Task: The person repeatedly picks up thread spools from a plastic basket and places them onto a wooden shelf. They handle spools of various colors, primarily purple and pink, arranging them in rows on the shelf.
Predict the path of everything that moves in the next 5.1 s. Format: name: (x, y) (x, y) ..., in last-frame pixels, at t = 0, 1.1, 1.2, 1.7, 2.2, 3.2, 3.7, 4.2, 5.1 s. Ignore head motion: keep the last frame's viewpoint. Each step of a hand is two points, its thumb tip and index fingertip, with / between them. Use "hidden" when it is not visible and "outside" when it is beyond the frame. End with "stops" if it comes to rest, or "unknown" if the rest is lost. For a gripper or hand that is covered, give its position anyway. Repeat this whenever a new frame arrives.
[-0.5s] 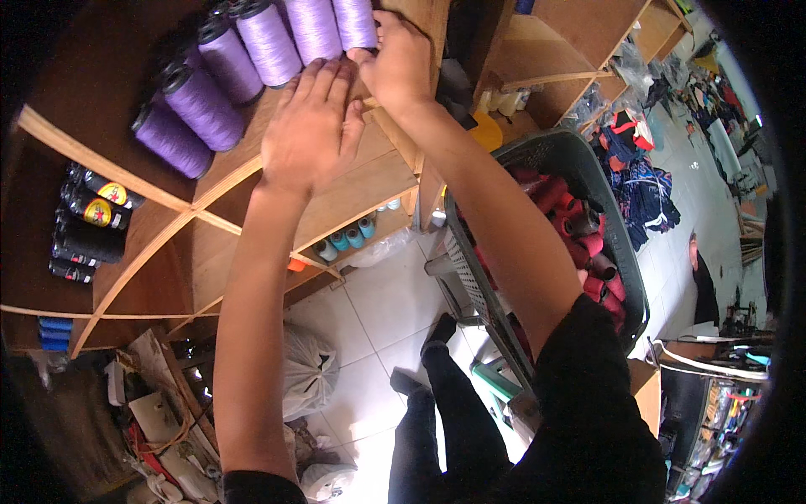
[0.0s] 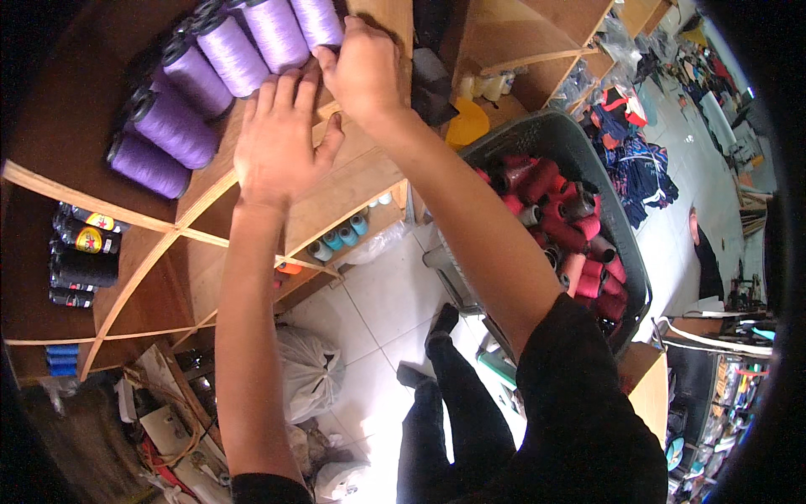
light purple thread spool with round label: hidden (503, 309) (503, 309) hidden hidden (541, 305) (519, 229) (243, 83) (221, 83)
left hand: (329, 119)/(310, 69) (286, 113)/(295, 68) (287, 113)/(295, 68) (294, 110)/(294, 70) (282, 118)/(276, 76) (289, 116)/(304, 70) (310, 132)/(303, 90) (197, 159)/(185, 128) (213, 168)/(202, 131)
right hand: (320, 52)/(343, 37) (577, 285)/(586, 272) (575, 275)/(585, 260) (506, 311)/(502, 302) (482, 314)/(483, 311) (553, 324)/(557, 299) (516, 278)/(502, 221) (231, 108)/(249, 70) (225, 119)/(247, 66)

